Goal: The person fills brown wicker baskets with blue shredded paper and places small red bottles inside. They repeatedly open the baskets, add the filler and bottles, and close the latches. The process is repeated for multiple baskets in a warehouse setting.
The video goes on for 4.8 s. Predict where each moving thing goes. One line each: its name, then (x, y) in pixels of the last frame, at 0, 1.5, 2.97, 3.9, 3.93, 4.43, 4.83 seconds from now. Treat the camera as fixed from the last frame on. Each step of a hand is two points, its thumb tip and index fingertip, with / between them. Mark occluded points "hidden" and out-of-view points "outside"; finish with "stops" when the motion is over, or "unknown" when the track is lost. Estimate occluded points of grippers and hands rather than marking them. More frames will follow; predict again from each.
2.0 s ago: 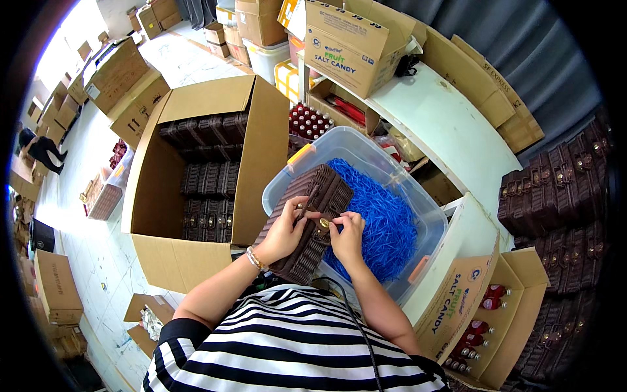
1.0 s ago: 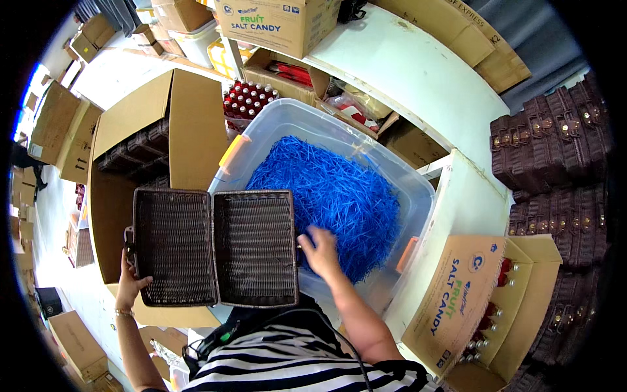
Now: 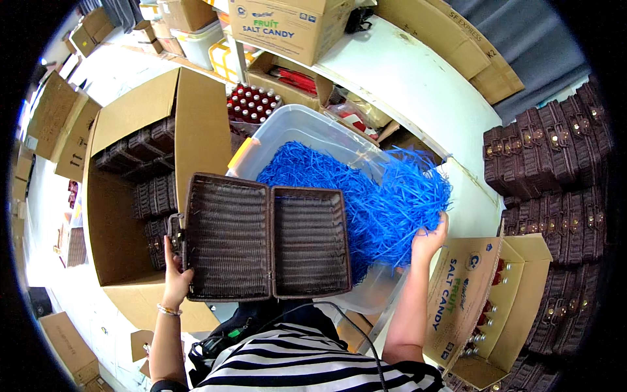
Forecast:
brown wicker basket: (266, 241) (261, 251) stops
bunch of blue shredded paper: (404, 204) (314, 238) (349, 265) (302, 232) (301, 232) (303, 246) (306, 241)
left hand: (190, 271)/(166, 233) (193, 294)/(158, 261) (193, 286)/(162, 252) (188, 287)/(158, 255) (189, 288)/(159, 255) (191, 291)/(157, 256) (192, 293)/(158, 261)
right hand: (421, 223)/(431, 207) (286, 271)/(295, 238) (429, 276)/(438, 257) (287, 259)/(302, 240) (290, 256)/(306, 239) (273, 246)/(276, 215) (288, 264)/(285, 241)

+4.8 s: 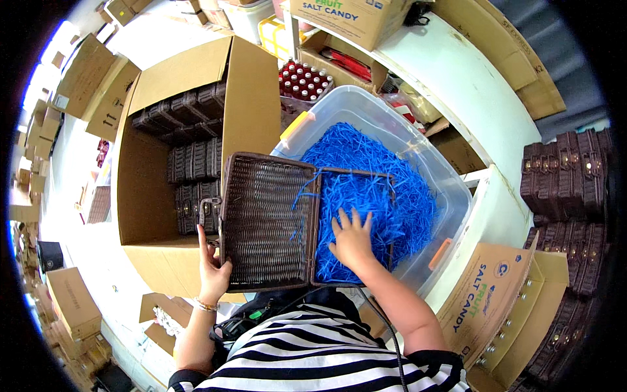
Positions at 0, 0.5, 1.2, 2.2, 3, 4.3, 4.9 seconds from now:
brown wicker basket: (308, 224) (298, 222) (294, 220) (287, 222) (289, 221) (296, 217) (308, 222)
bunch of blue shredded paper: (355, 221) (347, 223) (345, 223) (340, 223) (343, 222) (341, 221) (353, 225)
right hand: (332, 243)/(333, 218) (310, 195)/(311, 183) (295, 236)/(299, 202) (307, 251)/(312, 240) (343, 239)/(348, 234) (358, 208)/(355, 207) (387, 209)/(409, 194)

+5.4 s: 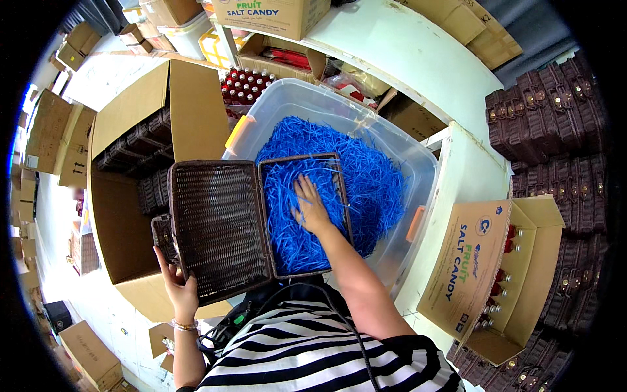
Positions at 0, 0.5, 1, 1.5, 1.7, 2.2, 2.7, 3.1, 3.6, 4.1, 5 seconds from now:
brown wicker basket: (260, 223) (261, 223) (259, 228) (260, 227) (263, 227) (266, 230) (268, 211) (538, 358) outside (437, 390) (431, 381)
bunch of blue shredded paper: (304, 216) (308, 216) (304, 219) (305, 219) (306, 217) (310, 223) (326, 212) outside outside outside outside
left hand: (191, 278)/(154, 247) (191, 275)/(154, 245) (190, 277)/(154, 247) (188, 276)/(154, 245) (189, 273)/(154, 241) (190, 269)/(155, 239) (140, 233)/(116, 184) unknown
right hand: (293, 206)/(297, 180) (328, 172)/(343, 147) (350, 191)/(349, 180) (341, 258)/(347, 258) (303, 258)/(305, 255) (343, 230)/(356, 228) (361, 245)/(370, 221) outside/(481, 391) outside (390, 385)/(382, 375) outside

